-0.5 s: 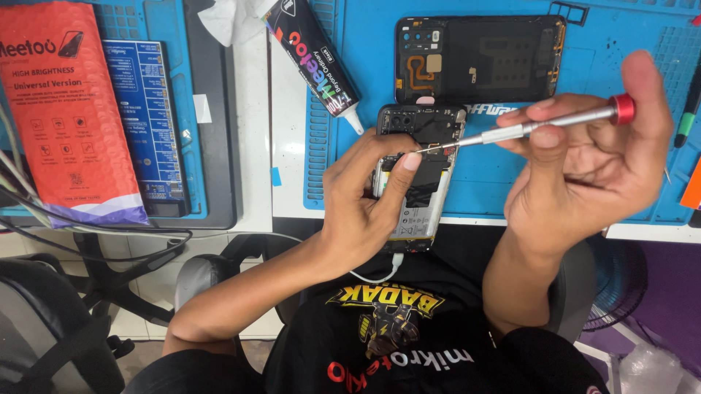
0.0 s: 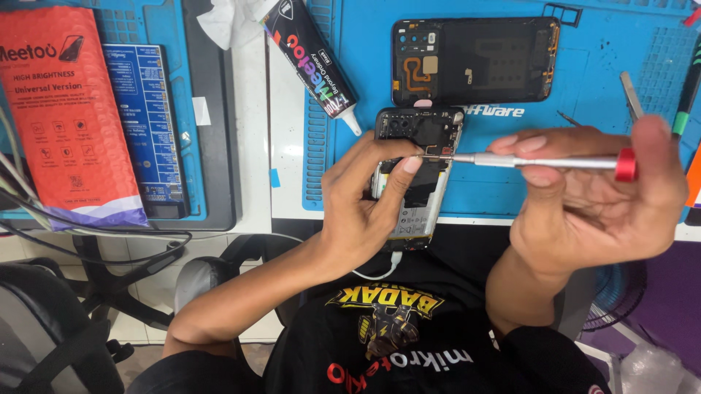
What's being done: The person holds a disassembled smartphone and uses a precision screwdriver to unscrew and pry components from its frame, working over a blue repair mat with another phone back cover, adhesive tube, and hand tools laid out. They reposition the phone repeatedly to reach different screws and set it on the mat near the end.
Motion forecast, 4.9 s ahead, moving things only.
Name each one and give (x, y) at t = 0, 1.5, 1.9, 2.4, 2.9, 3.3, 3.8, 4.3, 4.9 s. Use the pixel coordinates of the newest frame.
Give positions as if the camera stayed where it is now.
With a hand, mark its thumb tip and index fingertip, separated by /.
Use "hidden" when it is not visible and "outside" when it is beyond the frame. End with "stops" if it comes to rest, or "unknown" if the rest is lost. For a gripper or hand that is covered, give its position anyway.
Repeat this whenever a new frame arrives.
silver precision screwdriver with red cap: (528, 161) (535, 171) (536, 170) (530, 177) (554, 172) (517, 164) (512, 164) (483, 163) (482, 149)
right hand: (556, 151)/(690, 120) (559, 164)/(698, 152) (557, 165)/(696, 154) (553, 167)/(687, 161) (561, 168)/outside (537, 169)/(662, 168) (521, 169)/(637, 167) (480, 218)/(514, 188) (474, 164)/(503, 143)

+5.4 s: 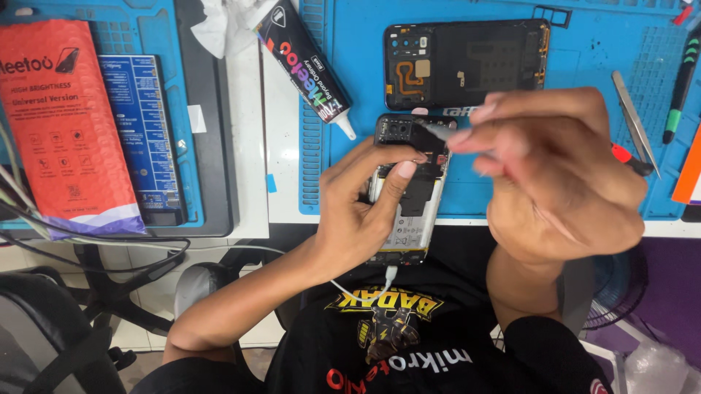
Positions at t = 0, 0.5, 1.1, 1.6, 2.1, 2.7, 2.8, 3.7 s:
disassembled smartphone: (410, 190) (414, 192) (414, 192) (412, 192) (412, 192) (405, 209) (407, 209) (404, 175)
silver precision screwdriver with red cap: (476, 147) (496, 149) (523, 176) (509, 180) (578, 135) (649, 169) (651, 173) (630, 168)
left hand: (411, 163)/(416, 156) (412, 166)/(418, 156) (412, 167)/(418, 157) (411, 165)/(418, 155) (419, 183)/(393, 122) (414, 223)/(411, 123) (415, 230)/(414, 120) (403, 221)/(462, 125)
right hand: (463, 138)/(489, 128) (506, 156)/(556, 132) (543, 181)/(628, 148) (518, 199)/(596, 169) (594, 133)/outside (691, 166)/outside (690, 172)/outside (656, 162)/(678, 146)

